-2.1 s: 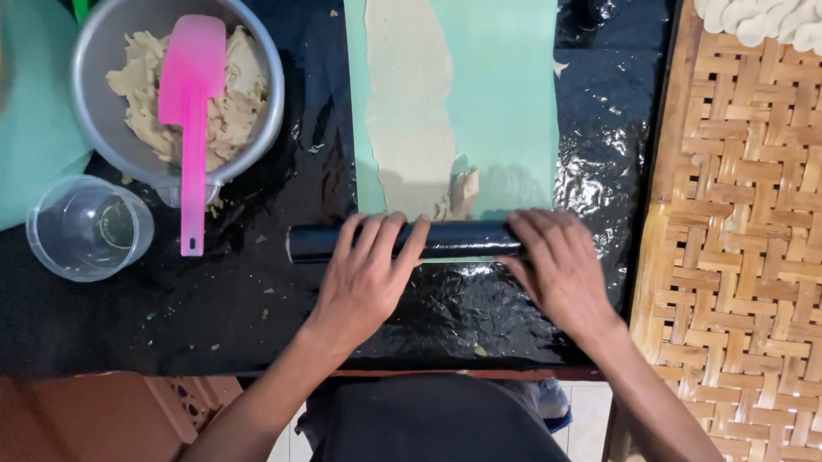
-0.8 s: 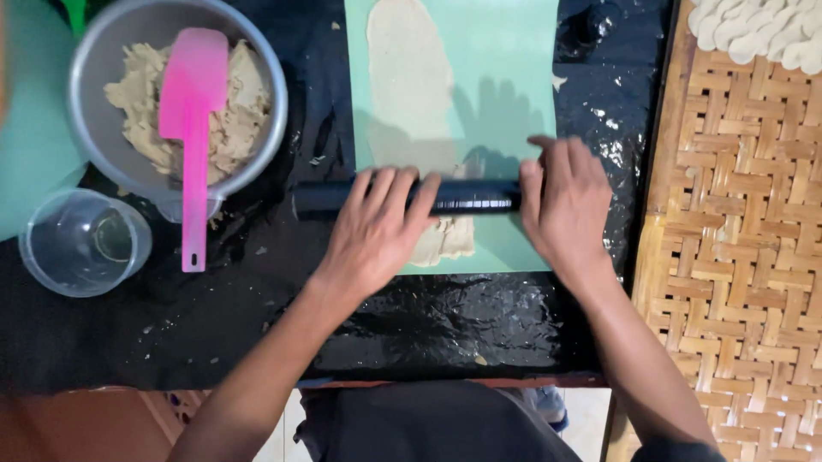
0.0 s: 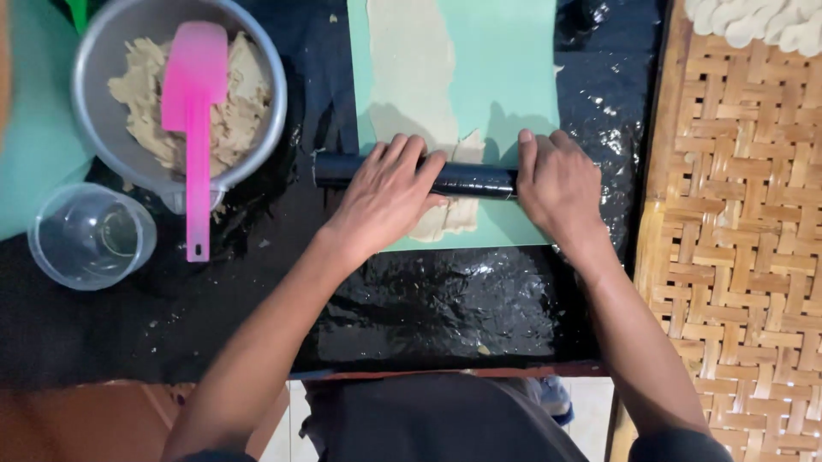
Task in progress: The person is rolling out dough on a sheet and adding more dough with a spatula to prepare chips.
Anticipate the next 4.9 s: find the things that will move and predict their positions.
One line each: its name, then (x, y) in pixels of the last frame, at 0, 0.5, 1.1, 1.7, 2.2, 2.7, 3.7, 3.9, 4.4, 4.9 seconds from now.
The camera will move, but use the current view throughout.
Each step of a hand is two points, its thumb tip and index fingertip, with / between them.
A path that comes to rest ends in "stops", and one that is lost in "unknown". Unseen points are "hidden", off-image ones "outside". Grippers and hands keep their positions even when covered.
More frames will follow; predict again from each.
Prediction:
black rolling pin: (447, 178) (440, 212) (443, 233) (443, 209) (443, 193) (436, 244) (437, 243) (439, 236) (445, 190) (447, 193)
left hand: (442, 206)/(437, 157) (439, 234)/(432, 185) (422, 255)/(438, 216) (424, 224)/(436, 176) (462, 179)/(431, 114) (433, 261)/(427, 218) (427, 263)/(433, 224) (421, 260)/(425, 218) (456, 149)/(430, 95) (456, 162)/(413, 101)
right hand: (527, 133)/(533, 155) (519, 169)/(521, 168) (492, 246)/(523, 195) (489, 222)/(518, 163) (501, 161)/(518, 114) (480, 261)/(498, 211) (480, 266)/(504, 213) (488, 263)/(503, 214) (498, 145)/(510, 104) (506, 150)/(534, 106)

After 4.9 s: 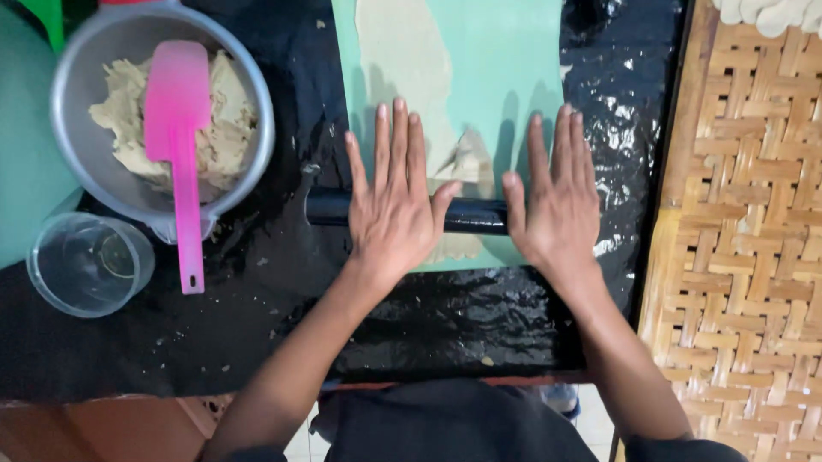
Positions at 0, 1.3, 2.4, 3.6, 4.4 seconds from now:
black rolling pin: (447, 214) (424, 230) (436, 203) (453, 199) (440, 247)
left hand: (456, 181)/(407, 115) (407, 260)/(405, 213) (448, 191)/(407, 119) (471, 130)/(430, 58) (439, 262)/(414, 212)
right hand: (511, 168)/(542, 116) (551, 297)/(574, 265) (499, 156)/(519, 106) (518, 112)/(551, 58) (502, 254)/(521, 211)

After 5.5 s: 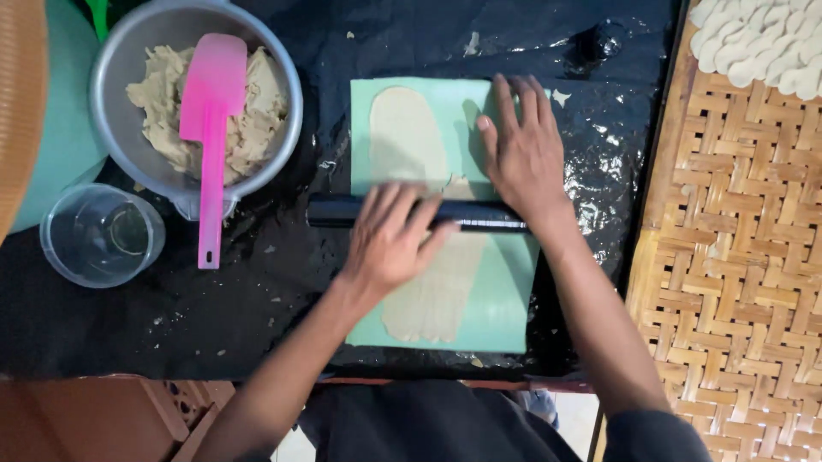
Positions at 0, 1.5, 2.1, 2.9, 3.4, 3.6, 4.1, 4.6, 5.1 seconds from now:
black rolling pin: (439, 214) (447, 164) (442, 203) (439, 178) (442, 125) (437, 122) (447, 136) (435, 147) (445, 104)
flattened dough sheet: (430, 199) (434, 228) stops
left hand: (450, 228)/(434, 199) (451, 76)/(424, 15) (432, 230)/(426, 183) (451, 159)/(424, 100) (446, 28)/outside (442, 45)/outside (444, 155)/(434, 111) (443, 154)/(418, 95) (450, 72)/(422, 24)
right hand: (481, 124)/(499, 80) (513, 85)/(536, 41) (522, 153)/(532, 123) (490, 153)/(511, 97) (514, 15)/outside outside (530, 102)/(529, 92) (487, 137)/(504, 83) (505, 29)/outside

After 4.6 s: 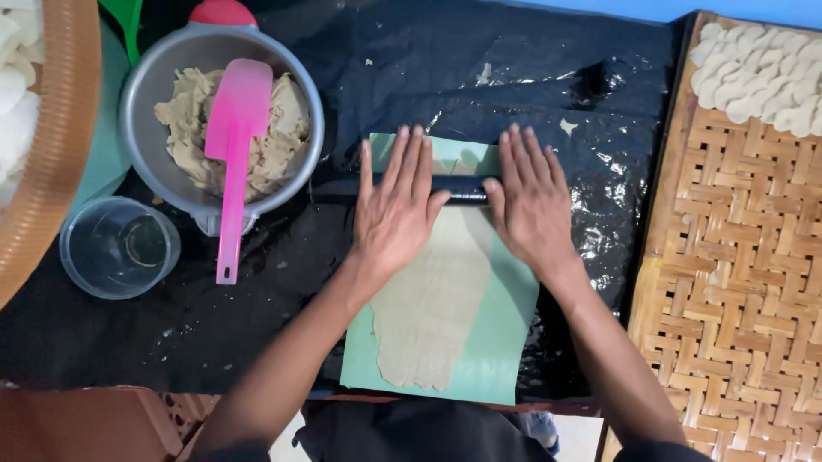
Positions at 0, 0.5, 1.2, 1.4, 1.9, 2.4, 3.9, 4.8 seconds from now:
black rolling pin: (439, 190) (449, 150) (441, 255) (436, 241) (444, 195) (451, 193) (378, 130) (378, 130)
left hand: (446, 196)/(425, 141) (456, 122)/(431, 79) (440, 276)/(442, 233) (445, 259)/(436, 204) (468, 171)/(435, 102) (456, 194)/(430, 141) (388, 160)/(350, 147) (392, 156)/(354, 155)
right hand: (489, 182)/(506, 134) (507, 87)/(522, 58) (505, 247)/(517, 216) (480, 245)/(492, 198) (500, 150)/(519, 108) (481, 182)/(506, 134) (585, 129)/(602, 125) unknown

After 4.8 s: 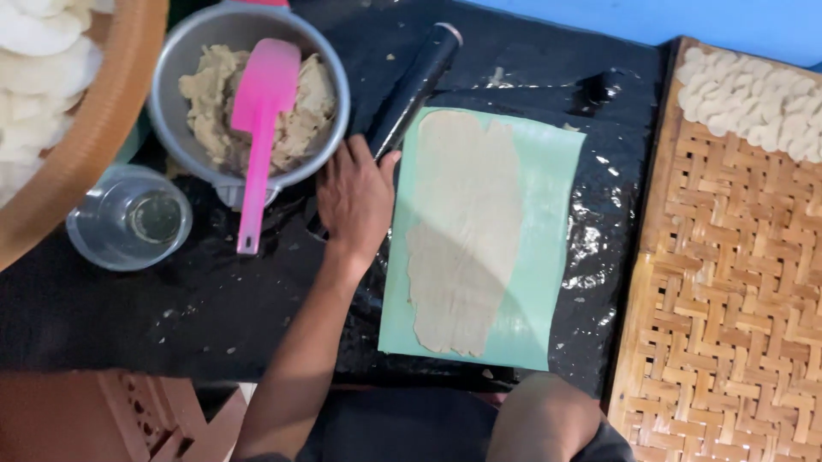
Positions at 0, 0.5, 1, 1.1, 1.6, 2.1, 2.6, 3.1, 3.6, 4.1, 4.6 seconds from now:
black rolling pin: (389, 126) (384, 122) (357, 125) stops
green plastic sheet: (480, 239) (480, 239) (480, 239) (480, 239) (480, 239) (480, 239) (480, 239) (480, 239) (480, 239) (473, 239) (486, 166)
flattened dough sheet: (464, 232) (464, 232) (464, 232) (464, 232) (464, 232) (464, 232) (464, 232) (464, 232) (464, 232) (453, 223) (481, 145)
pink spatula: (262, 128) (262, 128) (226, 103) (217, 82) (209, 157) (235, 133) (259, 110) (265, 136) (260, 156) (288, 176) (403, 207)
grey bowl of dough: (249, 98) (249, 98) (249, 98) (249, 98) (229, 90) (227, 90) (225, 78) (234, 84) (231, 102) (245, 119) (245, 119)
small scoop of dough: hidden hidden hidden hidden hidden hidden hidden (302, 86) (305, 100) (317, 110) (438, 171)
left hand: (398, 153)/(362, 151) (387, 177)/(349, 134) (239, 137)/(210, 109) (221, 143)/(202, 116) (193, 157)/(197, 176) (225, 118)/(223, 136) (257, 90)/(259, 114) (258, 117)/(260, 135) (254, 138)/(262, 176) (278, 167)/(291, 203) (390, 223)/(386, 223)

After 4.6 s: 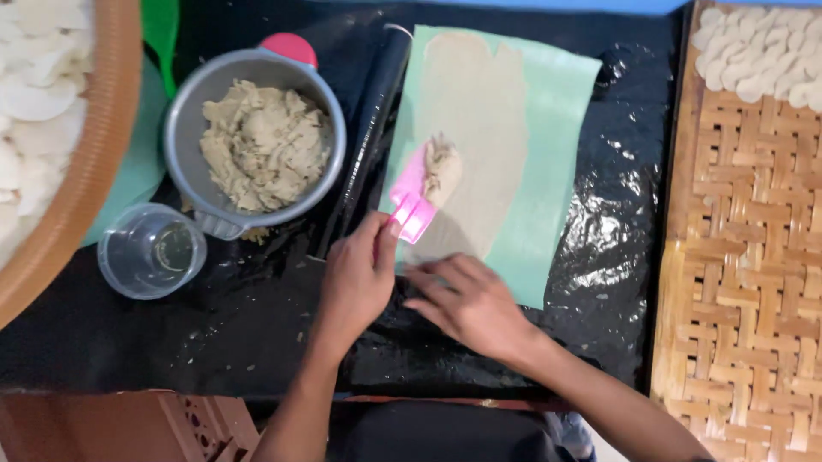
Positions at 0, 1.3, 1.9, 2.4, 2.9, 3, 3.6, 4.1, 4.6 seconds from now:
green plastic sheet: (485, 164) (470, 155) stops
pink spatula: (407, 212) (469, 251) (471, 256) (488, 258) (492, 263) (495, 264) (489, 249) (503, 269) (513, 263)
small scoop of dough: (442, 171) (500, 218) (505, 231) (493, 228) (487, 236) (486, 237) (488, 239) (490, 241) (494, 245)
left hand: (395, 229)/(393, 228) (465, 312)/(462, 246) (461, 308)/(458, 246) (480, 301)/(480, 242) (478, 313)/(478, 250) (481, 319)/(480, 253) (485, 289)/(477, 241) (493, 322)/(492, 256) (502, 298)/(493, 257)
right hand: (420, 301)/(419, 275) (532, 280)/(542, 252) (528, 280)/(541, 246) (526, 281)/(540, 248) (525, 282)/(538, 248) (525, 282)/(538, 248) (526, 281)/(540, 245) (525, 281)/(532, 250) (526, 283)/(534, 255)

